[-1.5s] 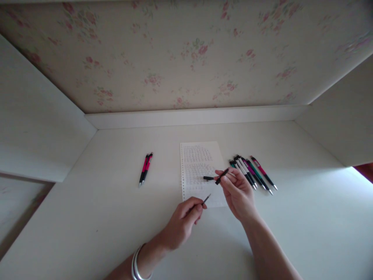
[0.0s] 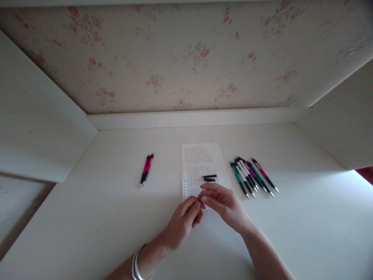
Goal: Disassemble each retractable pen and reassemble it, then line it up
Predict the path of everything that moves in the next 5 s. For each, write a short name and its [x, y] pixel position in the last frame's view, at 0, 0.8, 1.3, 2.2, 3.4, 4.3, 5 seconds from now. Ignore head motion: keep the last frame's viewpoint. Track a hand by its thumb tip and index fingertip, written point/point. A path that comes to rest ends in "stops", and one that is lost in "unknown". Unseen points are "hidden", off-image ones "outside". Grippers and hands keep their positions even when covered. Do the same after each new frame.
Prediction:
blue pen barrel: hidden hidden hidden hidden [195, 215] [189, 184] [189, 181]
thin ink refill: [200, 198] [203, 197] [202, 195] [221, 179] stops
left hand: [200, 201]/[202, 213] [201, 202]/[204, 212] [201, 200]/[205, 210] [203, 202]/[206, 210] [193, 196]/[201, 196] [188, 195]/[191, 188] [184, 189]/[186, 184]
right hand: [203, 198]/[200, 188] [220, 178]/[217, 176] [218, 182]/[214, 191] [223, 173]/[222, 171] [198, 212]/[195, 218] [219, 187]/[216, 183] [229, 181]/[224, 180]

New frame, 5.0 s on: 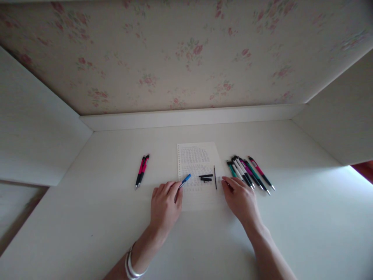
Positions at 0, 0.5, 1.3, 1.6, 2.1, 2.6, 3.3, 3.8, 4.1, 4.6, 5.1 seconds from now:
blue pen barrel: [185, 181] [184, 182] [185, 185] [185, 184] [185, 184] [185, 184] [185, 184] [185, 184] [185, 184] [189, 185] [196, 194]
small white pen clicker part: [221, 180] [221, 182] [221, 182] [221, 182] [221, 182] [221, 182] [221, 182] [221, 182] [221, 182] [221, 183] [206, 193]
left hand: [180, 190]/[182, 184] [180, 190]/[183, 183] [184, 191]/[182, 188] [194, 205]/[188, 218] [199, 218]/[198, 219] [199, 218]/[197, 221] [199, 218]/[199, 219] [186, 195]/[185, 203] [184, 188]/[183, 181] [184, 192]/[188, 185] [191, 199]/[196, 192]
right hand: [225, 181]/[221, 179] [229, 181]/[224, 179] [232, 180]/[229, 177] [216, 193]/[226, 214] [197, 207]/[204, 224] [197, 206]/[204, 225] [196, 206]/[204, 223] [227, 183]/[224, 179] [223, 182]/[221, 178] [223, 182]/[221, 182] [209, 193]/[206, 195]

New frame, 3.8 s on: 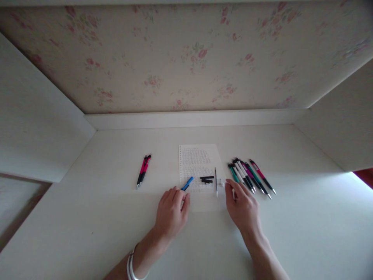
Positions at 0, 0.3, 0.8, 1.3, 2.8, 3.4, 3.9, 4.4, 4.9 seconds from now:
blue pen barrel: [187, 184] [186, 185] [190, 186] [197, 195] stops
small white pen clicker part: [221, 184] [221, 184] [222, 184] [207, 193] hidden hidden hidden hidden hidden
left hand: [187, 195]/[186, 204] [185, 189]/[184, 182] [185, 192]/[189, 185] [192, 200]/[197, 193] stops
right hand: [228, 185]/[225, 181] [224, 184]/[222, 180] [224, 184]/[222, 184] [210, 195]/[207, 196] [217, 172]/[218, 176] [217, 172]/[217, 175] [224, 177]/[220, 172] [228, 180]/[225, 177] [210, 187]/[208, 186]

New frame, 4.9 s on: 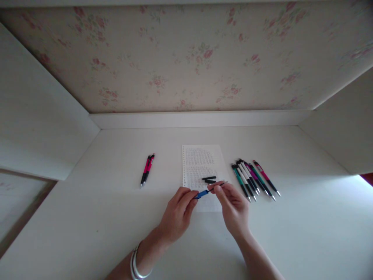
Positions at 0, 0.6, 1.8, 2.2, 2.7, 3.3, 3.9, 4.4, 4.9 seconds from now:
thin ink refill: [216, 187] [212, 188] [211, 188] [211, 188] [210, 188] [208, 189] [196, 195] stops
left hand: [195, 201]/[200, 194] [194, 200]/[199, 194] [193, 199]/[197, 195] [194, 199]/[198, 195] [194, 199]/[198, 195] [196, 202]/[199, 194] [191, 203]/[194, 200] stops
right hand: [215, 188]/[213, 186] [210, 191]/[208, 187] [230, 179]/[227, 178] [228, 181]/[226, 180] [223, 184]/[223, 181] [209, 192]/[211, 183] [207, 192]/[204, 191] [217, 183]/[213, 179] [216, 183]/[212, 179]

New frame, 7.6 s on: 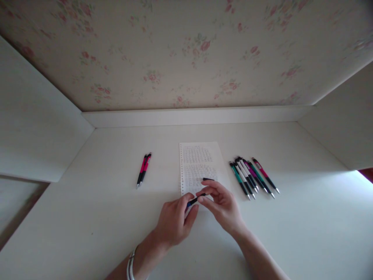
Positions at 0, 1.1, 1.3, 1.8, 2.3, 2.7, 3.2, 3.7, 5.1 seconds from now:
black rubber pen grip: [208, 179] [208, 179] [208, 179] [209, 181] [225, 169] [219, 183] [210, 189] [198, 197] [200, 196]
silver pen tip cone: [208, 182] [208, 182] [208, 182] [208, 182] [208, 182] [208, 182] [208, 182] [208, 182] [209, 191]
right hand: [199, 197]/[202, 184] [199, 199]/[203, 179] [203, 201]/[206, 179] [211, 183]/[207, 179] [225, 176]/[222, 171] [221, 183]/[216, 180] [210, 191]/[208, 184] [196, 202]/[193, 199] [213, 192]/[210, 187]

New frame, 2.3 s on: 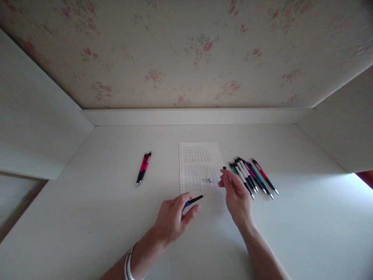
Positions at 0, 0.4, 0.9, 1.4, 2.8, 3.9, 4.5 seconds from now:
black rubber pen grip: [224, 170] [219, 183] [210, 189] [198, 196] [199, 196] [200, 199] [200, 200]
silver pen tip cone: [208, 182] [208, 182] [208, 182] [208, 182] [209, 191] [208, 197] [207, 198]
right hand: [225, 176]/[221, 171] [221, 184]/[216, 180] [210, 191]/[207, 183] [196, 202]/[192, 198] [212, 192]/[210, 187] [209, 196]/[204, 189] [207, 196]/[205, 183]

